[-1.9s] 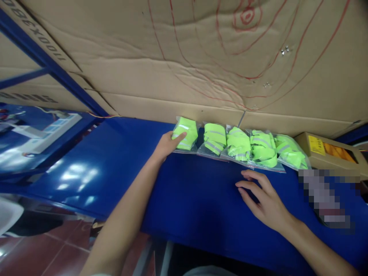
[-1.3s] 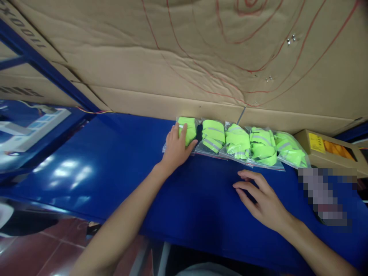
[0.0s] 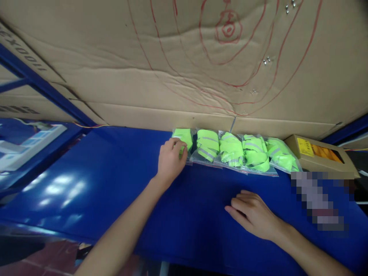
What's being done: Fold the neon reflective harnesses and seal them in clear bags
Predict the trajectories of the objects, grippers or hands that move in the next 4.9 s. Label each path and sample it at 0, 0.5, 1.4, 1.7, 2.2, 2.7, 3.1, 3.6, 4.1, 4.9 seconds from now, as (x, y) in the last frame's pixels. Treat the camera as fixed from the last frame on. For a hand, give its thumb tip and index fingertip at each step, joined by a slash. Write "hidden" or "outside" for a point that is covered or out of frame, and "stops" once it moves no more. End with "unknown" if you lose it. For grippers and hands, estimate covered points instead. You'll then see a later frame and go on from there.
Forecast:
left hand: (185, 148)/(186, 145) (185, 146)/(176, 136) (184, 146)/(175, 136) (199, 157)/(195, 143) (198, 158)/(198, 157) (204, 165)/(204, 164) (203, 167)/(203, 169) (206, 167)/(199, 174) (209, 170)/(201, 177) (205, 168)/(208, 166)
right hand: (228, 207)/(239, 216) (228, 207)/(240, 216) (229, 207)/(240, 215) (228, 207)/(239, 215) (244, 191)/(245, 194) (252, 174)/(252, 173) (236, 190)/(233, 189) (233, 199)/(228, 192) (235, 194)/(232, 191) (278, 169)/(279, 148)

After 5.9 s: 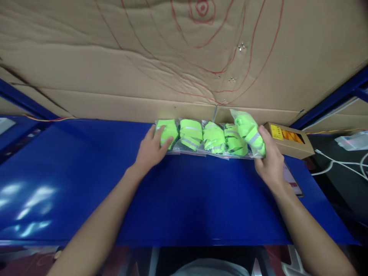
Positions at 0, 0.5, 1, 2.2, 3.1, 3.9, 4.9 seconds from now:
neon reflective harness with black buckle: (250, 133) (216, 165) (215, 172) (197, 194) (179, 216) (195, 199) (198, 193)
clear zip bag: (249, 133) (218, 165) (215, 172) (200, 194) (186, 215) (192, 200) (195, 196)
left hand: (171, 138)/(163, 126) (179, 140)/(178, 133) (204, 184)/(211, 161) (205, 171)/(206, 157) (219, 204)/(200, 202) (204, 181)/(197, 193) (174, 204)/(165, 189)
right hand: (256, 151)/(259, 128) (233, 162)/(222, 157) (227, 183)/(219, 164) (218, 178)/(217, 182) (207, 211)/(214, 216) (211, 195)/(212, 193) (215, 196)/(211, 186)

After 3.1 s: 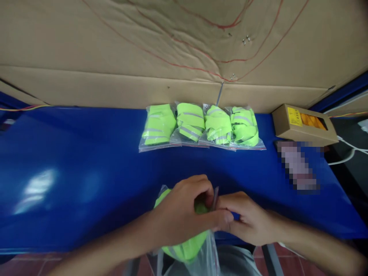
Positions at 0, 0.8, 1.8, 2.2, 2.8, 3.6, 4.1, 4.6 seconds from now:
neon reflective harness with black buckle: (181, 228) (200, 207) (202, 194) (210, 191) (224, 183) (214, 194) (214, 188) (214, 187)
clear zip bag: (189, 230) (196, 210) (197, 196) (189, 199) (104, 148) (182, 119) (187, 128) (140, 143)
left hand: (230, 212)/(205, 208) (211, 185)/(202, 201) (174, 209)/(164, 190) (154, 222)/(143, 210) (73, 166)/(79, 167) (156, 130)/(156, 133) (164, 135)/(159, 133) (113, 148)/(95, 134)
right hand: (214, 221)/(223, 224) (218, 198)/(219, 195) (222, 198)/(217, 185) (229, 191)/(223, 179) (239, 178)/(231, 167) (227, 187)/(219, 175) (229, 182)/(220, 170) (227, 181)/(219, 173)

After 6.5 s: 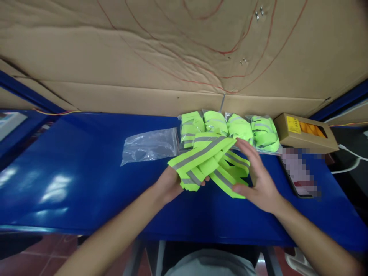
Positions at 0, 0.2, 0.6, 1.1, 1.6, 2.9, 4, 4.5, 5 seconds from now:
neon reflective harness with black buckle: (208, 162) (216, 178) (222, 192) (225, 192) (228, 179) (235, 185) (229, 187) (231, 183) (225, 178)
left hand: (195, 154)/(207, 158) (208, 169)/(217, 167) (215, 175)/(215, 172) (216, 177)/(219, 203) (197, 157)/(202, 154) (207, 178)/(206, 164) (173, 152)/(181, 142) (181, 165)/(196, 152) (167, 147)/(174, 142)
right hand: (228, 183)/(236, 142) (217, 196)/(224, 152) (225, 198)/(216, 178) (219, 189)/(212, 184) (222, 180)/(218, 182) (255, 186)/(250, 175) (249, 188)/(242, 175) (248, 180)/(243, 164) (249, 160)/(245, 150)

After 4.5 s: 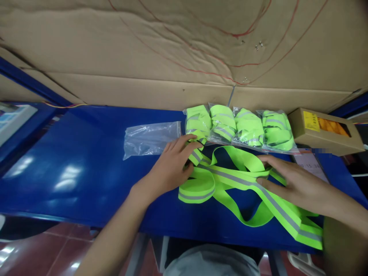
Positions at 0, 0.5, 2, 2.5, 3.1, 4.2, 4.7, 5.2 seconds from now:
neon reflective harness with black buckle: (239, 182) (233, 177) (239, 192) hidden (237, 136) (213, 29) (220, 155) (207, 184)
left hand: (186, 162)/(202, 149) (172, 143)/(179, 137) unknown
right hand: (258, 180)/(252, 163) (261, 159)/(257, 149) unknown

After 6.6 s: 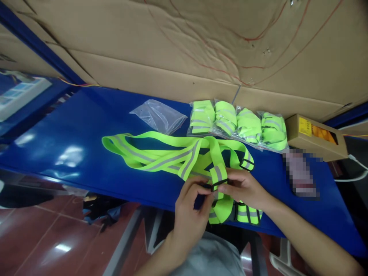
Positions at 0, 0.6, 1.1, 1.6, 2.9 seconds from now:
neon reflective harness with black buckle: (195, 163) (192, 161) (196, 163) (201, 163) (204, 161)
left hand: (211, 191)/(209, 195) (216, 182)/(214, 186) (219, 188)/(215, 196) (213, 192)/(208, 197) (231, 205)/(224, 186)
right hand: (217, 190)/(214, 190) (231, 199)/(211, 175) (238, 195)/(215, 178) (230, 183)/(213, 175) (254, 150)/(249, 144)

